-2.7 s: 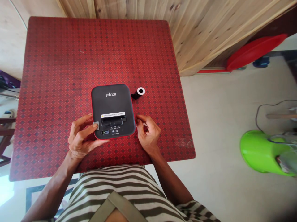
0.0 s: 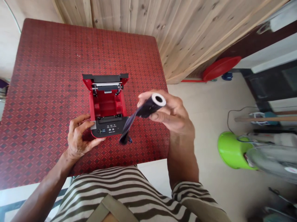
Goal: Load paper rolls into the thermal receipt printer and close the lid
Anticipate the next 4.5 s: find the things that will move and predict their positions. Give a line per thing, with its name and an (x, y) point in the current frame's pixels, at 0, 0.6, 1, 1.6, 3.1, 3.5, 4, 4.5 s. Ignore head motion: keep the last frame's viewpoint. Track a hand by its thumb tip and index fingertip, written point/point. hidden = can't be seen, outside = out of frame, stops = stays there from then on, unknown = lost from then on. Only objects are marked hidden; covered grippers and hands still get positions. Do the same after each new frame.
black and red receipt printer with hinged lid: (107, 106) (110, 105) (110, 105) (107, 104) (110, 111) stops
black paper roll with white end: (152, 104) (104, 108) (104, 108) (108, 105) hidden hidden hidden hidden
left hand: (105, 136)/(94, 122) (105, 137)/(93, 123) (105, 137)/(93, 122) (92, 95)/(85, 65) (102, 138)/(95, 121) (102, 136)/(95, 123) (101, 136)/(94, 126) (101, 136)/(93, 125)
right hand: (141, 113)/(134, 97) (110, 105)/(105, 106) (110, 107)/(102, 108) (110, 125)/(111, 127) (139, 106)/(136, 108) (136, 105)/(134, 108) stops

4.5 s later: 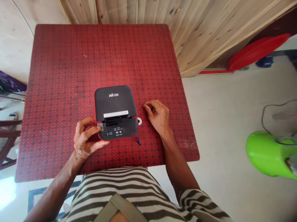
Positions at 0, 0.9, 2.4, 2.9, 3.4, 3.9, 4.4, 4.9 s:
black and red receipt printer with hinged lid: (116, 112) (114, 107) stops
black paper roll with white end: (139, 121) (139, 121) (139, 121) (140, 121) (115, 110) stops
black paper roll with white end: hidden (110, 111) (141, 97) stops
left hand: (108, 138)/(99, 128) (109, 140)/(99, 127) (109, 138)/(100, 126) (109, 138)/(99, 125) (109, 140)/(100, 126) (109, 139)/(100, 126) (106, 144)/(99, 125) (103, 97)/(95, 64)
right hand: (145, 105)/(143, 108) (111, 101)/(108, 103) (136, 104)/(143, 96) (140, 125)/(138, 120) (117, 111)/(115, 111) (113, 104)/(112, 108) (113, 126)/(112, 124) (120, 123)/(117, 122)

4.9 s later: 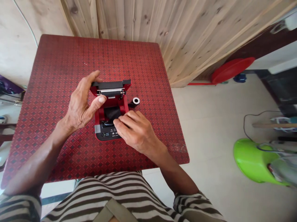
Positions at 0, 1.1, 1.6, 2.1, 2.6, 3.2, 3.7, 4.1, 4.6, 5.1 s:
black and red receipt printer with hinged lid: (112, 109) (113, 115) (113, 115) (113, 115) (112, 109) (113, 108) (112, 109) (109, 109) (110, 109) (112, 110)
black paper roll with white end: (112, 113) hidden hidden hidden (112, 113) (109, 113) (128, 112) (134, 126) stops
black paper roll with white end: (135, 102) (135, 102) (135, 102) (135, 102) (135, 102) (135, 102) (135, 102) (135, 102) (135, 102) (161, 125)
left hand: (103, 100)/(98, 72) (110, 146)/(108, 119) (105, 139)/(99, 129) stops
right hand: (117, 124)/(114, 124) (126, 127)/(123, 122) (135, 121)/(135, 125) (135, 120)/(135, 125) (138, 121)/(136, 123) (107, 108)/(107, 111) (125, 117)/(123, 109) (133, 129)/(132, 124) (135, 108)/(138, 98) (147, 134)/(136, 114)

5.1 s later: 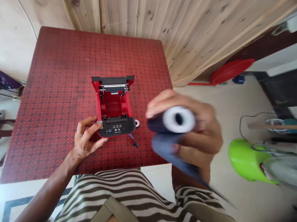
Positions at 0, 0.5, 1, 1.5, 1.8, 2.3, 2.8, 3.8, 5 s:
black and red receipt printer with hinged lid: (114, 107) (115, 106) (116, 107) (114, 106) (114, 106) (115, 110) (115, 111) (115, 113) (115, 108)
black paper roll with white end: (172, 120) (112, 110) stops
left hand: (108, 136)/(101, 123) (107, 137)/(101, 124) (107, 137)/(101, 124) (98, 121)/(92, 99) (110, 85)/(107, 63) (112, 134)/(118, 112) (117, 143)/(119, 114) (107, 136)/(101, 124) (108, 137)/(102, 124)
right hand: (155, 130)/(142, 110) (115, 106)/(113, 112) (116, 108)/(108, 110) (113, 120)/(113, 120) (111, 125)/(115, 122) (120, 127)/(117, 127) (118, 129)/(119, 118) (141, 109)/(138, 110) (143, 108)/(139, 109)

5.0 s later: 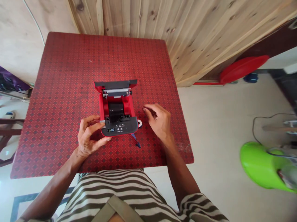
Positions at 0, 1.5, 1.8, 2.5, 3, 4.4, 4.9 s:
black paper roll with white end: (139, 124) (139, 124) (139, 124) (117, 110) (115, 110) hidden hidden
black paper roll with white end: (116, 109) (140, 99) stops
left hand: (110, 136)/(104, 123) (111, 135)/(104, 122) (111, 135)/(104, 121) (111, 136)/(104, 122) (110, 135)/(104, 121) (118, 142)/(119, 114) (119, 139)/(118, 114)
right hand: (145, 108)/(141, 109) (135, 104)/(140, 97) (142, 124)/(142, 119) (120, 109)/(117, 110) (116, 105)/(114, 109) (125, 127)/(118, 127) unknown

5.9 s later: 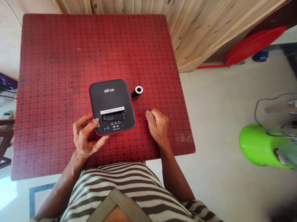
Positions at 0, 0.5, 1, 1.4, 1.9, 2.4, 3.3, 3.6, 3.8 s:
black and red receipt printer with hinged lid: (112, 107) (112, 107) (109, 100) (109, 101) (109, 101) (110, 100) (108, 99) stops
black paper roll with white end: hidden hidden (109, 105) (108, 107) (107, 105) (108, 105) (137, 120) stops
right hand: (147, 111)/(152, 122) (151, 112)/(148, 120) (117, 106)/(112, 107) (105, 96)/(103, 98) (109, 98)/(102, 97) (111, 104)/(107, 102) (134, 123)/(134, 118) (137, 129)/(139, 110) (145, 99)/(147, 89)

